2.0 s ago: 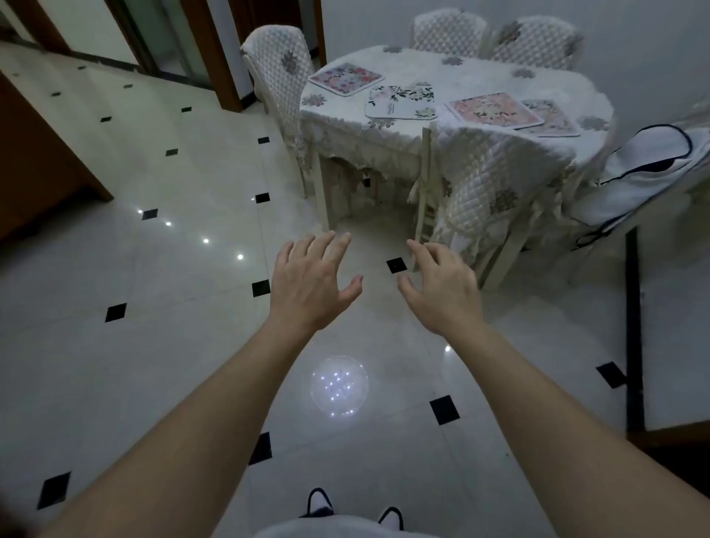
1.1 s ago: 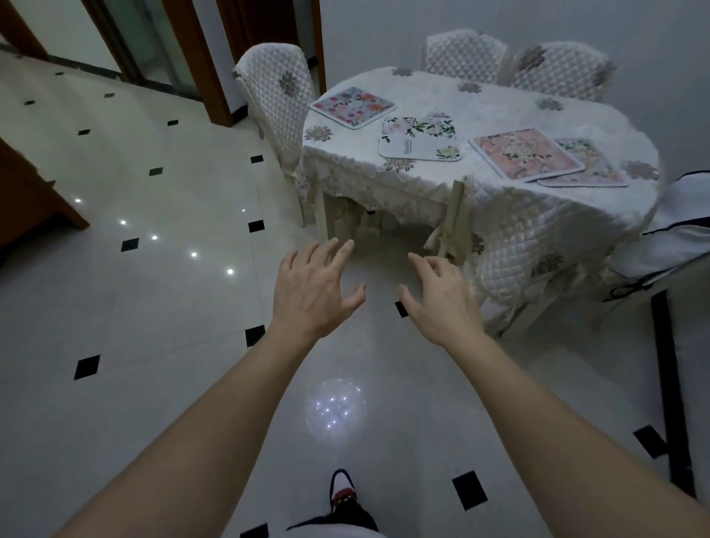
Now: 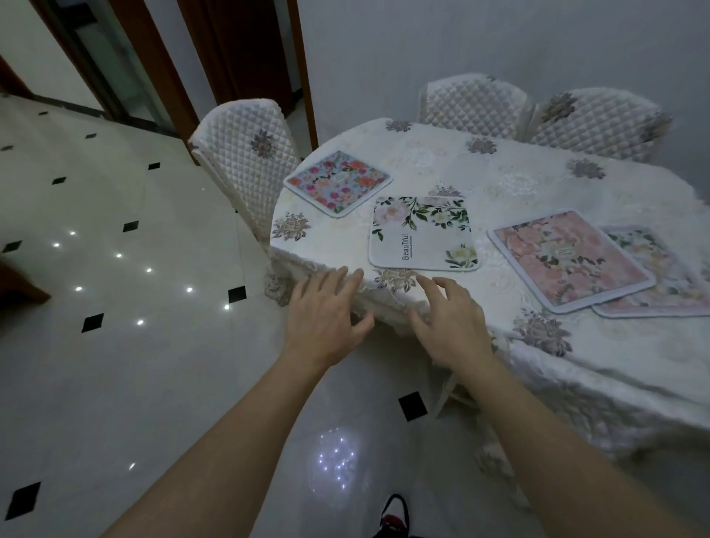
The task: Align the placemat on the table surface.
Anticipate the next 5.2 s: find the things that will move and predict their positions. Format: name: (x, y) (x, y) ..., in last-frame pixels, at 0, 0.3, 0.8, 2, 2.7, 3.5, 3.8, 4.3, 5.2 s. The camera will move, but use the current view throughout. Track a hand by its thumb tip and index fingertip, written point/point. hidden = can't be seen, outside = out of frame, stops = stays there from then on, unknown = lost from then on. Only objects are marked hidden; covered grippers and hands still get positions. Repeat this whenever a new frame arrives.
white 'Beautiful' placemat with green leaves: (422, 232) (422, 232) (422, 232) (422, 221) (418, 222) (399, 229) (398, 230) (357, 202) (357, 202)
left hand: (371, 312)/(355, 272) (377, 259)/(362, 225) (376, 193)/(369, 171) (391, 214)/(375, 209) (381, 209)/(380, 213) (366, 216)/(363, 219) (364, 220)/(358, 223) (392, 230)/(397, 213) (384, 230)/(385, 210)
right hand: (413, 309)/(423, 278) (420, 261)/(428, 237) (419, 205)/(431, 191) (463, 221)/(474, 217) (461, 229)/(461, 235) (446, 250)/(446, 256) (446, 250)/(447, 256) (406, 236)/(419, 226) (416, 241)/(435, 227)

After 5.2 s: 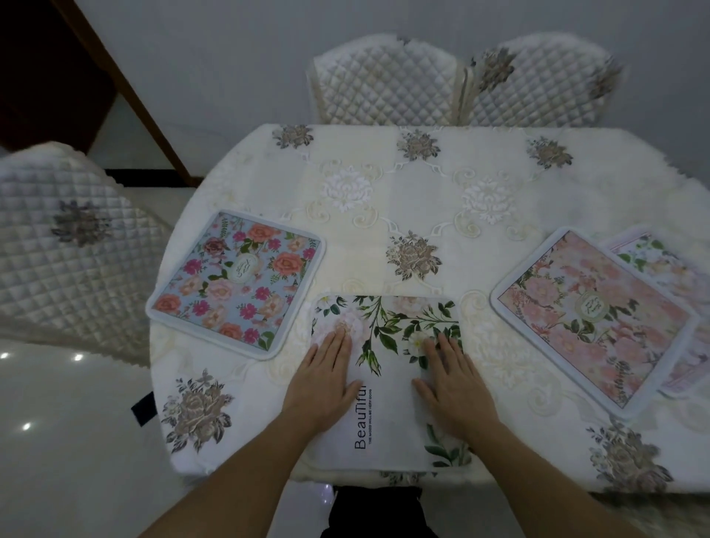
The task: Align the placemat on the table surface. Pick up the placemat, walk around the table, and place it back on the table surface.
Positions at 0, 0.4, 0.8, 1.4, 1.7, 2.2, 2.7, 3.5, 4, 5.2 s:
blue floral placemat: (238, 281) (238, 281) (238, 281) (238, 281) (238, 281) (238, 281) (238, 281) (238, 279) (229, 272) outside
left hand: (361, 376)/(346, 332) (322, 364)/(306, 322) (208, 460)/(177, 420) outside outside outside (116, 276)/(123, 261) (192, 250)/(182, 245) (182, 231)/(175, 244) outside
right hand: (416, 377)/(432, 337) (373, 346)/(380, 304) (238, 413)/(230, 362) outside outside (30, 367)/(50, 331) (185, 300)/(210, 278) (282, 294)/(302, 301) (280, 273)/(277, 284) (41, 185)/(58, 200)

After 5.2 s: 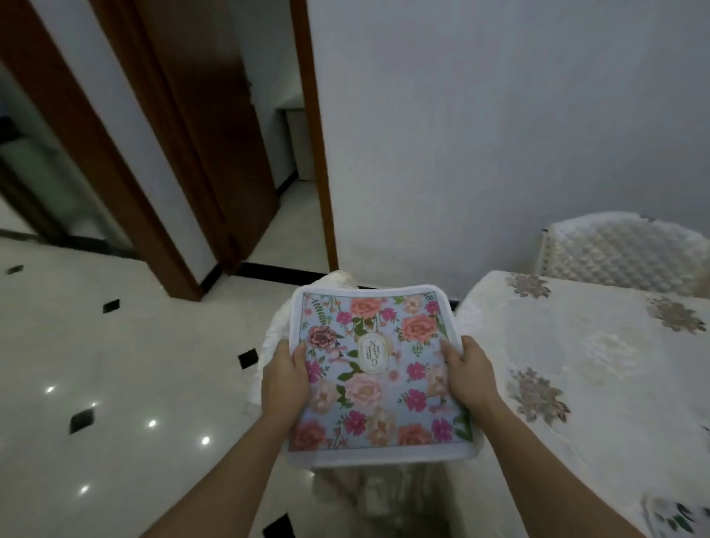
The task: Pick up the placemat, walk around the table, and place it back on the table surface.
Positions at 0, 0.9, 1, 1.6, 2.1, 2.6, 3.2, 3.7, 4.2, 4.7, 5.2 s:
blue floral placemat: (377, 371) (136, 318) (131, 309) (201, 245) (290, 202) (361, 183) (445, 181) (530, 200) (606, 220) (682, 266) (639, 299)
left hand: (300, 344)/(300, 360) (45, 315)/(51, 330) (45, 303)/(48, 317) (149, 224)/(153, 233) (258, 175)/(259, 185) (343, 155)/(341, 163) (439, 147)/(437, 156) (535, 163)/(528, 170) (623, 178)/(614, 187) outside outside/(707, 292)
right hand: (445, 341)/(444, 354) (177, 276)/(184, 283) (174, 271)/(181, 277) (236, 222)/(237, 227) (322, 189)/(321, 196) (386, 178)/(386, 183) (468, 180)/(462, 188) (558, 203)/(550, 212) (631, 230)/(620, 237) (675, 276)/(662, 278) (607, 290)/(600, 290)

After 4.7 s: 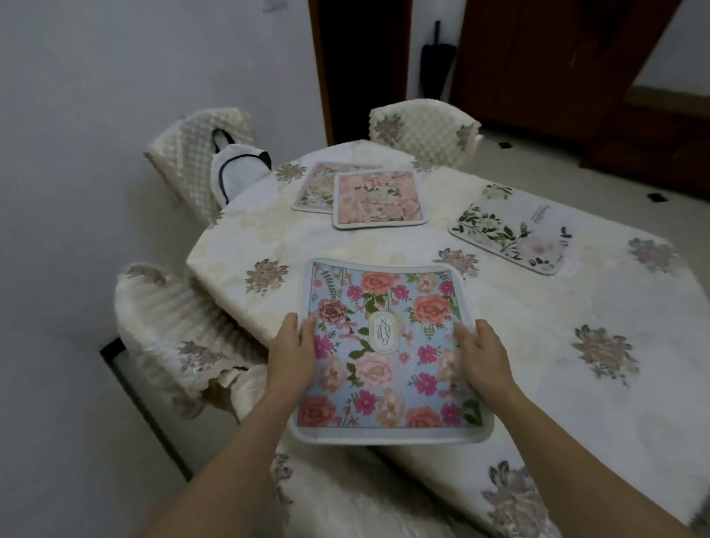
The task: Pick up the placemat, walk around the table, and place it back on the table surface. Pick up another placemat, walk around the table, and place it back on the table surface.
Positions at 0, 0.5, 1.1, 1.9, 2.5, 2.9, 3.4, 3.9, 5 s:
blue floral placemat: (387, 348) (439, 364) (438, 375) (431, 370) (430, 369) (430, 369) (430, 369) (430, 369) hidden
left hand: (310, 317)/(308, 339) (391, 313)/(383, 323) (400, 325)/(389, 333) (392, 321)/(381, 330) (424, 358)/(434, 334) (418, 355)/(422, 322) (474, 359)/(487, 323) (519, 404)/(540, 362) outside
right hand: (459, 324)/(458, 337) (514, 372)/(510, 383) (504, 399)/(501, 408) (490, 391)/(493, 405) (427, 362)/(455, 349) (448, 380)/(487, 366) (501, 372)/(531, 349) (565, 431)/(606, 409) unknown

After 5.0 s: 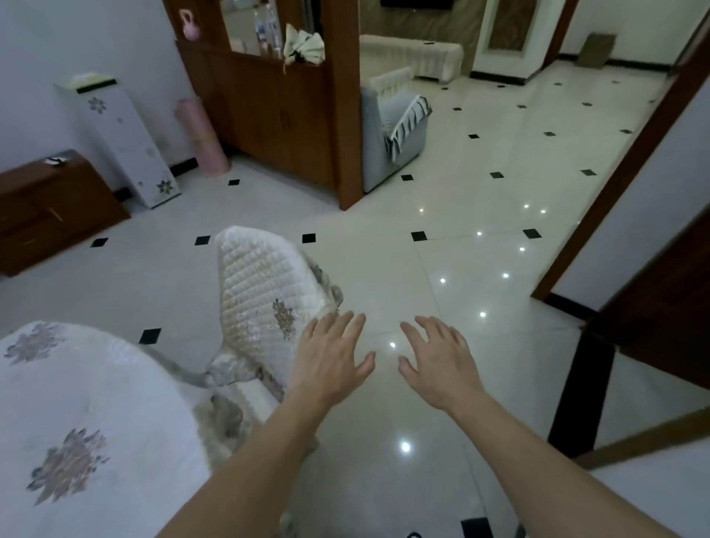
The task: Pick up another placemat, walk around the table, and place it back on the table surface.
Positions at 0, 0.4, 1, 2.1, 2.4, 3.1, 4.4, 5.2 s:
left hand: (374, 352)/(359, 315) (413, 292)/(399, 264) (390, 197)/(380, 184) (303, 131)/(288, 127) (267, 138)/(249, 136) (143, 154)/(125, 158) outside outside
right hand: (401, 358)/(405, 324) (442, 290)/(445, 265) (418, 196)/(420, 182) (317, 125)/(311, 119) (277, 131)/(268, 125) (149, 143)/(138, 139) outside outside

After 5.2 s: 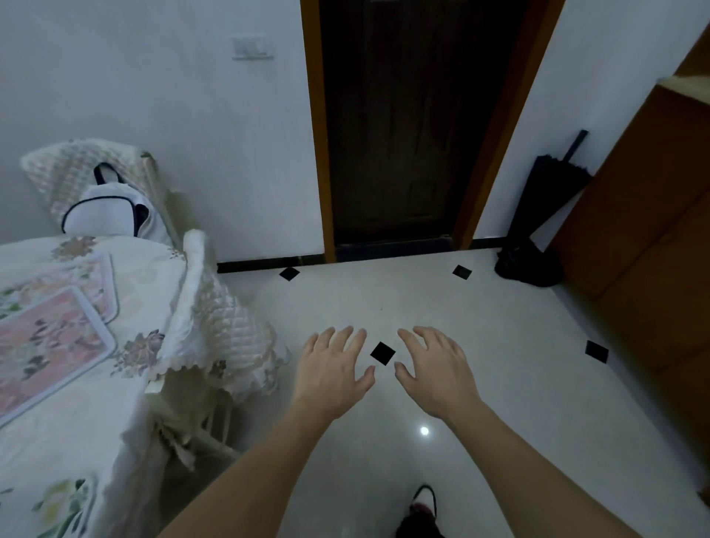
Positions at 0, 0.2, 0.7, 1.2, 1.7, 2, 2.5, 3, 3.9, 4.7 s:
pink floral placemat: (44, 353) (44, 353) (44, 353) (44, 353) (44, 353) (44, 353) (44, 353) (30, 354) (18, 331) (15, 299)
left hand: (372, 367)/(359, 331) (361, 318)/(347, 291) (344, 216)/(328, 203) (236, 212)/(212, 204) (92, 242)/(57, 244) (46, 282)/(10, 294) (1, 341)/outside (25, 367)/(12, 406) outside outside
right hand: (398, 362)/(402, 331) (383, 313)/(387, 288) (361, 211)/(360, 198) (260, 206)/(252, 197) (136, 221)/(121, 212) (84, 245)/(66, 239) (35, 276)/(11, 276) (23, 310)/(5, 309) (0, 289)/(1, 293) (6, 253)/(8, 255)

